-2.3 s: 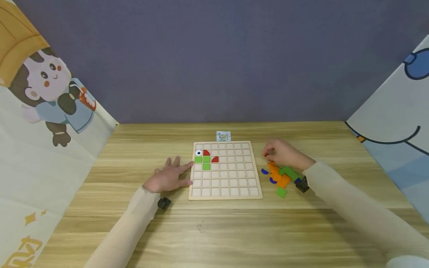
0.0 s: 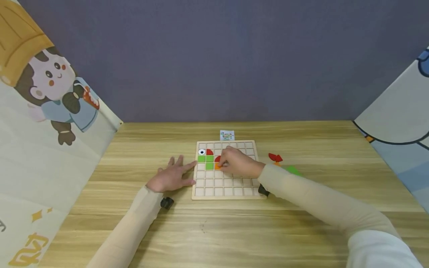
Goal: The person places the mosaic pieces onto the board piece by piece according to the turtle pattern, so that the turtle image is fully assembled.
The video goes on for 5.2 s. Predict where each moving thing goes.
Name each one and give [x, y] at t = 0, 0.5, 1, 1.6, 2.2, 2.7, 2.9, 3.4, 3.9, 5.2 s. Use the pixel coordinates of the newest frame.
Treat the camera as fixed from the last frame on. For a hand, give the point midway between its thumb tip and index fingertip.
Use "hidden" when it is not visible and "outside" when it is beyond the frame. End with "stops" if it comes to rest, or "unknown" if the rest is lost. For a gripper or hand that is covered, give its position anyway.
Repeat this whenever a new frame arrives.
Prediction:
orange square tile: hidden hidden hidden [280, 177] [264, 173] [227, 172] [221, 174] stops
red quarter-circle tile: [272, 156] [272, 156] [272, 156] [272, 156] [272, 156] [272, 156] [272, 156] [272, 156] [272, 156] [259, 156]
right hand: [221, 170] [223, 170] [257, 170] [283, 182] [266, 177] [229, 176] [223, 178] [221, 178] [221, 179] [259, 159]

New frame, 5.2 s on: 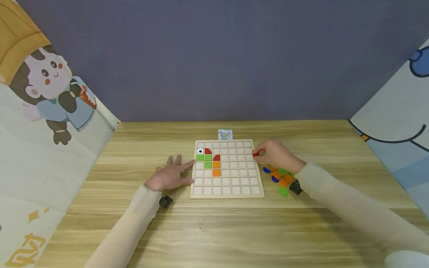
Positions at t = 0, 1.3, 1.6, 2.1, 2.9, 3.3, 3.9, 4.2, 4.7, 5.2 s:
red quarter-circle tile: [256, 155] [209, 170] stops
green square tile: [282, 172] [282, 172] [282, 172] [282, 172] [282, 172] [282, 172] [282, 163] [282, 163] [236, 157] [224, 157]
right hand: [257, 158] [210, 174] [210, 174] [237, 160] [277, 157] [288, 171] [289, 168] [286, 165] [241, 160] [228, 160]

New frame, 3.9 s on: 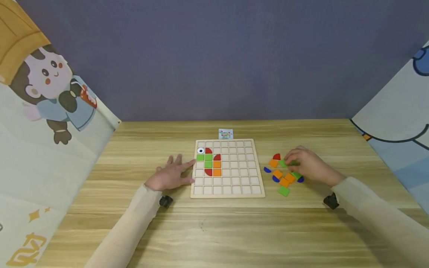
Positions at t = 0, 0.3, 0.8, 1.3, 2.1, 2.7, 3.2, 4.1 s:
green square tile: [283, 164] [283, 163] [237, 157] [225, 157] stops
orange square tile: [273, 163] [273, 163] [273, 163] [273, 163] [273, 163] [273, 162] [272, 162] [226, 164]
right hand: [290, 169] [287, 165] [241, 160] [228, 160] [256, 153] [277, 168] [274, 166] [229, 169]

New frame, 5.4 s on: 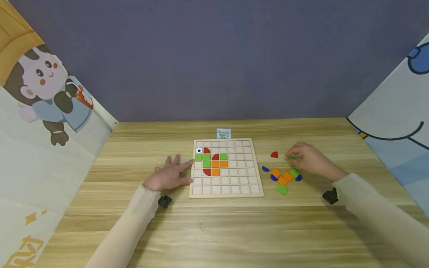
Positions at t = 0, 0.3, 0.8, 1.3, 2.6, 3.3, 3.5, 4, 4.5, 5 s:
green square tile: [291, 159] [291, 160] [291, 160] [287, 154] [224, 171] stops
orange square tile: [276, 173] [276, 173] [276, 173] [276, 173] [276, 173] [276, 173] [276, 173] [275, 172] [276, 164] [271, 165]
right hand: [290, 160] [297, 163] [296, 164] [292, 157] [228, 175] [253, 162] [269, 157] [281, 174] [281, 169] [275, 169]

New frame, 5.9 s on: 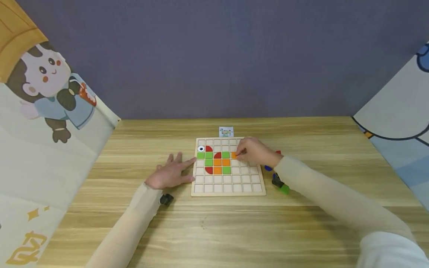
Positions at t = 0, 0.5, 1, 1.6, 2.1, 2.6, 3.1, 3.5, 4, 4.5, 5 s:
green square tile: [285, 189] [285, 189] [285, 189] [286, 191] [282, 191] [253, 167] [234, 162] stops
right hand: [238, 159] [236, 159] [253, 161] [288, 194] [285, 194] [257, 171] [238, 167] [238, 167] [252, 162] [286, 174] [290, 187]

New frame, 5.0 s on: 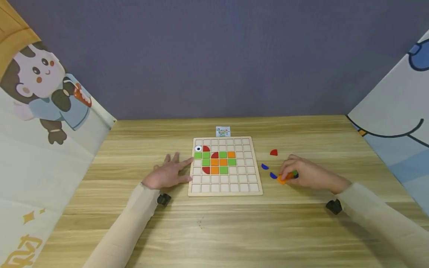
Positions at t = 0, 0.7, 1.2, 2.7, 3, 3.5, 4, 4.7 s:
orange square tile: [282, 180] [251, 169] [236, 169] stops
red quarter-circle tile: [274, 153] [274, 153] [274, 153] [273, 153] [271, 153] [245, 153] [240, 153] [239, 155]
right hand: [287, 185] [256, 172] [240, 174] [277, 156] [275, 156] [247, 158] [240, 157] [257, 155]

